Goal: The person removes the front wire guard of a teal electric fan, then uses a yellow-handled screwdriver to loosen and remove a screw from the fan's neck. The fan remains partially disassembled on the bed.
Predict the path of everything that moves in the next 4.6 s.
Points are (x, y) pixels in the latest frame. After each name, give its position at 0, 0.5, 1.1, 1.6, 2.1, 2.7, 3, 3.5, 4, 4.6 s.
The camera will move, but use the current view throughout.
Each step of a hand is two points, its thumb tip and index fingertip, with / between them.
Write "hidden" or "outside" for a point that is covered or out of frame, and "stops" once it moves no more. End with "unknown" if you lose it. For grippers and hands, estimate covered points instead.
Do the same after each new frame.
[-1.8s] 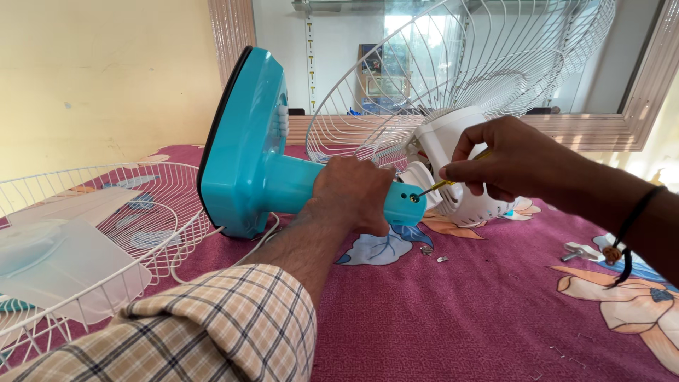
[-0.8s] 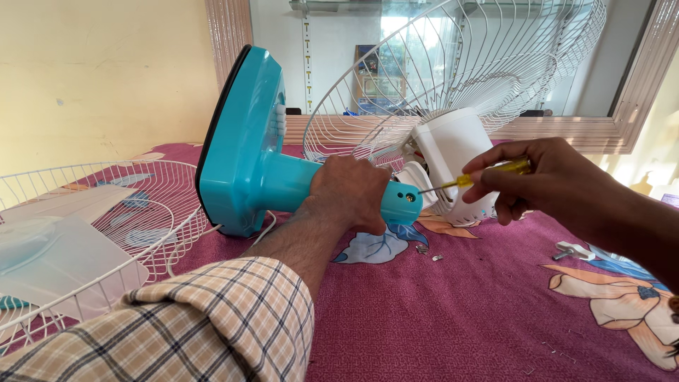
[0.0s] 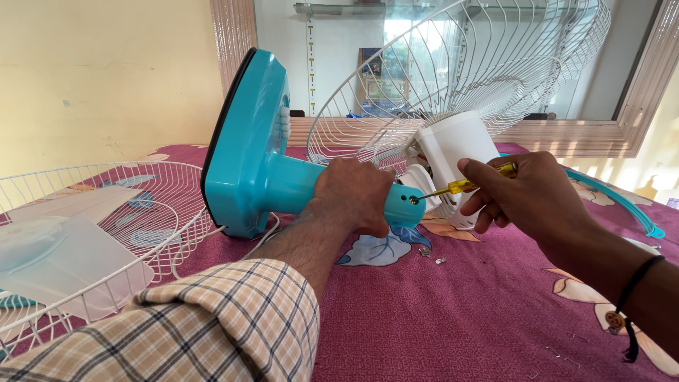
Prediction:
yellow-handled screwdriver: (465, 185) (450, 180) (461, 181) (471, 187) (465, 189) (452, 181) (451, 180) (459, 182) (469, 187) (458, 180)
right hand: (464, 163)/(467, 194) (442, 171)/(450, 183) (465, 187)/(452, 181) (481, 168)/(478, 197) (475, 167)/(468, 195) (447, 169)/(459, 191) (450, 179)/(455, 183) (467, 185)/(454, 181) (477, 165)/(478, 197) (458, 163)/(469, 189)

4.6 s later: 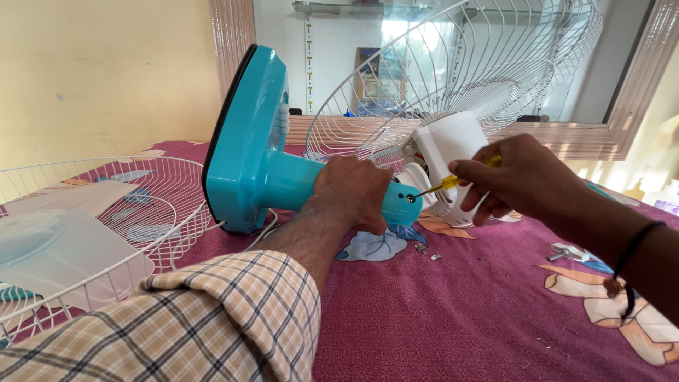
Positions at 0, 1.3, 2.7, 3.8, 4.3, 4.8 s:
left hand: (371, 229)/(374, 191) (376, 223)/(382, 179) stops
right hand: (454, 163)/(465, 188) (465, 187)/(465, 191) (450, 179)/(435, 175) (465, 162)/(471, 179) (465, 164)/(468, 179) (459, 164)/(464, 185)

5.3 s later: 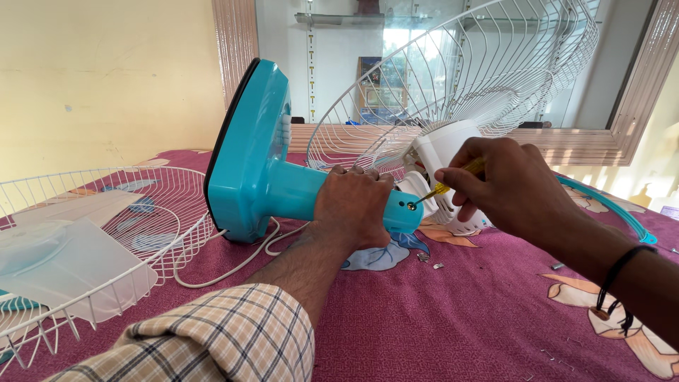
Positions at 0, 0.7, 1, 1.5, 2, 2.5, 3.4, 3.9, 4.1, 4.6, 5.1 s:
yellow-handled screwdriver: (446, 186) (459, 182) (467, 191) (467, 197) (464, 197) (452, 188) (455, 195) (474, 192) (472, 195) (468, 207) (466, 201)
right hand: (438, 174)/(454, 183) (467, 187)/(464, 183) (485, 182)/(476, 193) (478, 182)/(474, 199) (474, 184)/(471, 199) (454, 183)/(461, 189) (452, 188)/(453, 195) (493, 177)/(485, 198) (487, 191)/(483, 200) (479, 193)/(477, 221) (471, 187)/(474, 206)

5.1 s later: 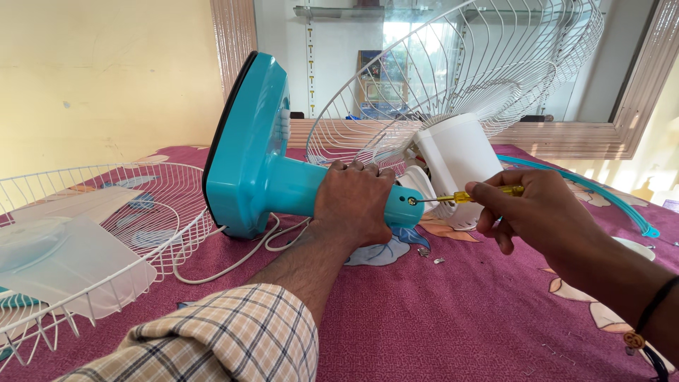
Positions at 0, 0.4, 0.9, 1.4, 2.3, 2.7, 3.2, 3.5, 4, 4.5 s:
yellow-handled screwdriver: (466, 196) (463, 195) (449, 185) (452, 186) (466, 197) (463, 196) (450, 182) (448, 189) (464, 186) (464, 199)
right hand: (470, 182)/(473, 201) (467, 181)/(471, 203) (451, 189)/(456, 188) (456, 196)/(446, 180) (479, 181)/(471, 202) (469, 180)/(470, 205) (449, 185)/(453, 185) (453, 198)/(437, 191) (472, 187)/(475, 190) (475, 190)/(469, 206)

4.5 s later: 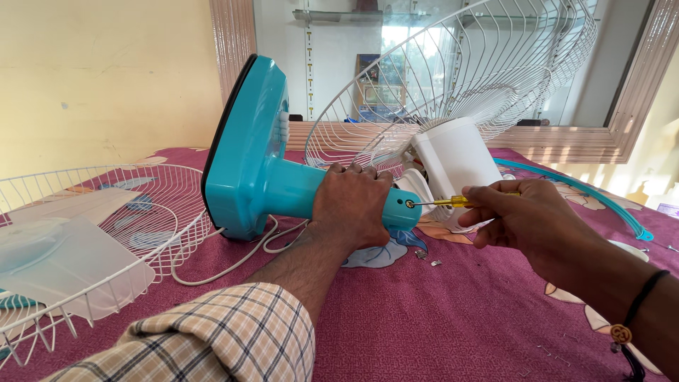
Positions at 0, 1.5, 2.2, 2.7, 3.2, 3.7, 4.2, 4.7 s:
yellow-handled screwdriver: (463, 201) (470, 193) (466, 201) (452, 188) (451, 190) (467, 194) (462, 205) (460, 201)
right hand: (474, 192)/(467, 208) (485, 182)/(474, 195) (478, 189)/(470, 204) (451, 177)/(464, 192) (453, 203)/(441, 193) (475, 186)/(472, 201) (468, 191)/(463, 215) (465, 182)/(466, 216)

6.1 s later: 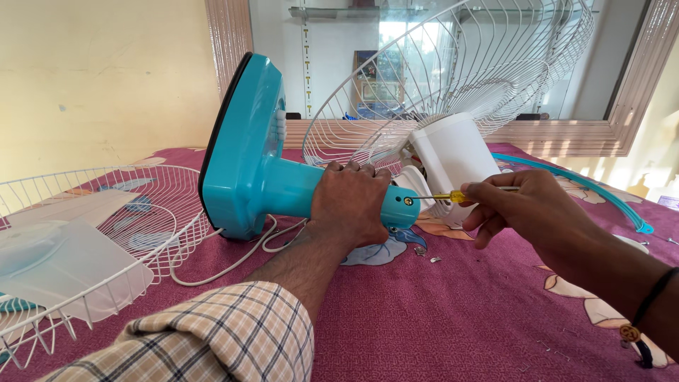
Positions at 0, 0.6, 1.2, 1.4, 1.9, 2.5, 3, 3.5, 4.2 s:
yellow-handled screwdriver: (462, 196) (452, 190) (441, 189) (454, 186) (464, 200) (463, 209) (459, 198) (449, 187) (461, 202)
right hand: (469, 184)/(467, 207) (451, 185)/(457, 199) (453, 196)/(430, 184) (462, 191)/(446, 177) (476, 187)/(464, 214) (471, 198)/(464, 225) (459, 184)/(463, 199) (453, 196)/(443, 180) (466, 194)/(469, 217)

